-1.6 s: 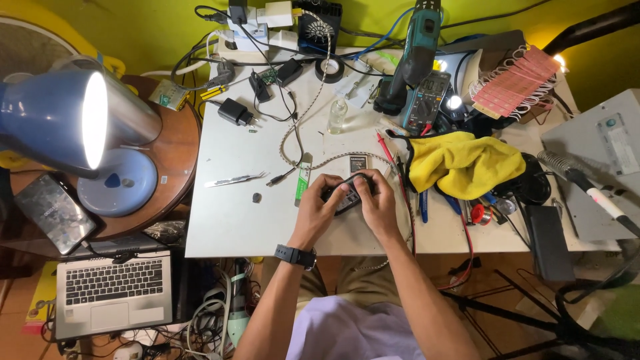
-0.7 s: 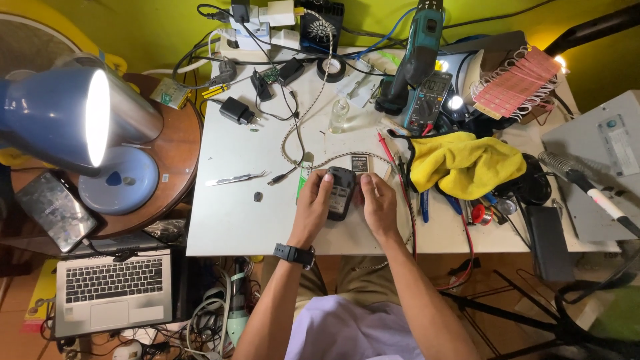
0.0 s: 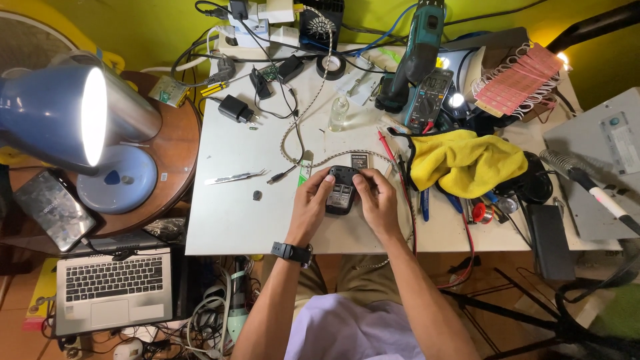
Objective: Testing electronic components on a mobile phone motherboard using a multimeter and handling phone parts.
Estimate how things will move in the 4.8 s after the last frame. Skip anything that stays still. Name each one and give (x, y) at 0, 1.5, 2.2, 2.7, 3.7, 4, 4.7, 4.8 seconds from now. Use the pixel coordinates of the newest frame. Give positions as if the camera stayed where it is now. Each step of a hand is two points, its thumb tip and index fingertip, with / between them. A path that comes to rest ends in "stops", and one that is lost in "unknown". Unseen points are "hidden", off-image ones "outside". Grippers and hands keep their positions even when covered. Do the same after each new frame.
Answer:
black mobile phone: (340, 190) (326, 171) (333, 175) (332, 175) (332, 175) (333, 177) (335, 171) (334, 171)
phone battery: (359, 161) (363, 172) (373, 167) (372, 168) (371, 168) (370, 171) (356, 169) (352, 170)
left hand: (330, 177)/(339, 166) (311, 174)/(303, 154) (318, 172)/(318, 149) (316, 172)/(316, 148) (317, 172)/(317, 148) (322, 181)/(317, 153) (334, 193)/(321, 154) (333, 193)/(321, 154)
right hand: (356, 174)/(354, 177) (359, 175)/(364, 160) (372, 172)/(380, 167) (369, 171)/(378, 166) (366, 171)/(375, 166) (367, 172)/(375, 168) (365, 178)/(364, 165) (365, 182)/(363, 171)

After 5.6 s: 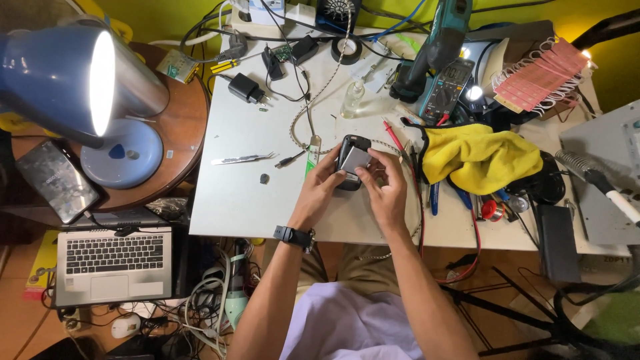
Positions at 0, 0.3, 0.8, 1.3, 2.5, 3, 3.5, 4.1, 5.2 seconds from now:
black mobile phone: (351, 161) (347, 159) (343, 160) (342, 161) (354, 173) (350, 169) (344, 159) (324, 167) (327, 172)
phone battery: (355, 161) (350, 163) (345, 166) (342, 168) (352, 181) (350, 178) (346, 166) hidden hidden
silver metal tweezers: hidden hidden (401, 163) (401, 163) (401, 163) (401, 163) (401, 163) (401, 163) (397, 144)
left hand: (343, 172)/(342, 140) (342, 163)/(337, 139) (335, 159)/(336, 143) (333, 157)/(339, 146) (342, 165)/(350, 162) (343, 167)/(345, 157) (327, 161)/(334, 158) (312, 149)/(335, 152) (320, 148)/(338, 154)
right hand: (356, 168)/(370, 148) (352, 168)/(363, 148) (345, 174)/(353, 153) (347, 176)/(349, 160) (365, 168)/(363, 177) (362, 169)/(359, 163) (334, 185)/(351, 152) (352, 176)/(354, 164) (397, 149)/(396, 141)

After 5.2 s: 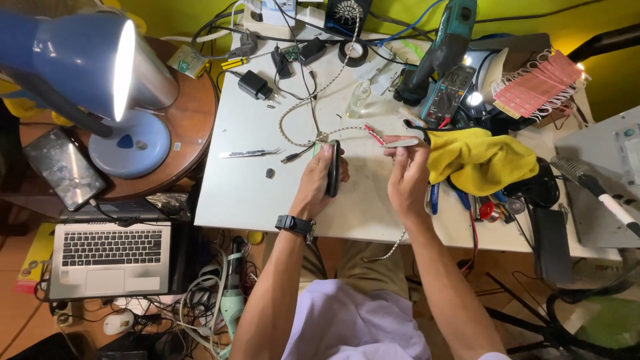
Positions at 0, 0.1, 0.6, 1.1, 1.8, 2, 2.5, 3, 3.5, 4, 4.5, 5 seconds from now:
black mobile phone: (333, 168) (338, 165) (347, 163) (345, 164) (348, 163) (353, 179) (355, 209) (340, 202) (344, 190) (349, 178) (354, 176) (340, 167)
silver metal tweezers: (402, 143) (411, 143) (412, 149) (410, 154) (377, 261) (372, 260) (365, 264) (445, 245) (428, 231) (403, 214) (404, 210) (393, 204)
braided charging cable: (305, 144) (305, 144) (305, 144) (305, 144) (305, 144) (314, 142) (315, 140) (326, 147) (323, 150) (318, 151) (319, 153) (301, 148)
left hand: (328, 144)/(345, 152) (333, 148)/(346, 152) (346, 156)/(349, 151) (346, 157)/(349, 153) (349, 162)/(346, 149) (358, 179)/(354, 164) (358, 206)/(352, 190) (342, 199)/(340, 185) (344, 186)/(350, 174) (346, 177)/(358, 168) (353, 170)/(358, 166) (339, 165)/(324, 154)
right hand: (402, 148)/(402, 140) (409, 149)/(415, 137) (411, 150)/(414, 142) (391, 155)/(391, 151) (382, 269)/(374, 264) (378, 265)/(379, 272) (372, 276)/(372, 274) (405, 248)/(414, 251) (392, 228)/(394, 221) (389, 210)/(389, 208) (388, 198)/(394, 195) (385, 195)/(391, 192)

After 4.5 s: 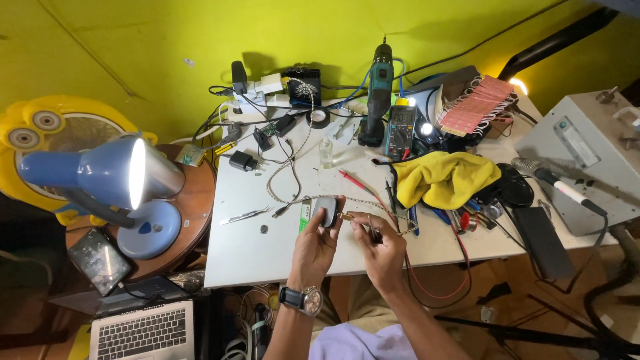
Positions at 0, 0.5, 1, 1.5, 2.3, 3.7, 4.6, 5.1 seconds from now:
black mobile phone: (326, 211) (316, 207) (318, 197) (326, 204) (328, 210) (328, 211) (335, 205) (336, 207)
silver metal tweezers: (372, 230) (366, 228) (359, 224) (387, 196) (366, 189) (375, 190) (354, 195) (356, 195)
braided charging cable: (299, 200) (285, 200) (285, 200) (292, 201) stops
left hand: (323, 206)/(329, 203) (313, 205)/(301, 200) (317, 193)/(315, 185) (325, 201)/(332, 197) (327, 204)/(330, 203) (328, 202)/(332, 200) (324, 198)/(331, 204) (323, 200)/(326, 207)
right hand: (352, 222)/(356, 218) (355, 222)/(357, 217) (352, 226)/(354, 217) (391, 187)/(374, 198) (354, 194)/(359, 189) (359, 189)/(362, 190) (340, 201)/(348, 214) (344, 201)/(350, 215)

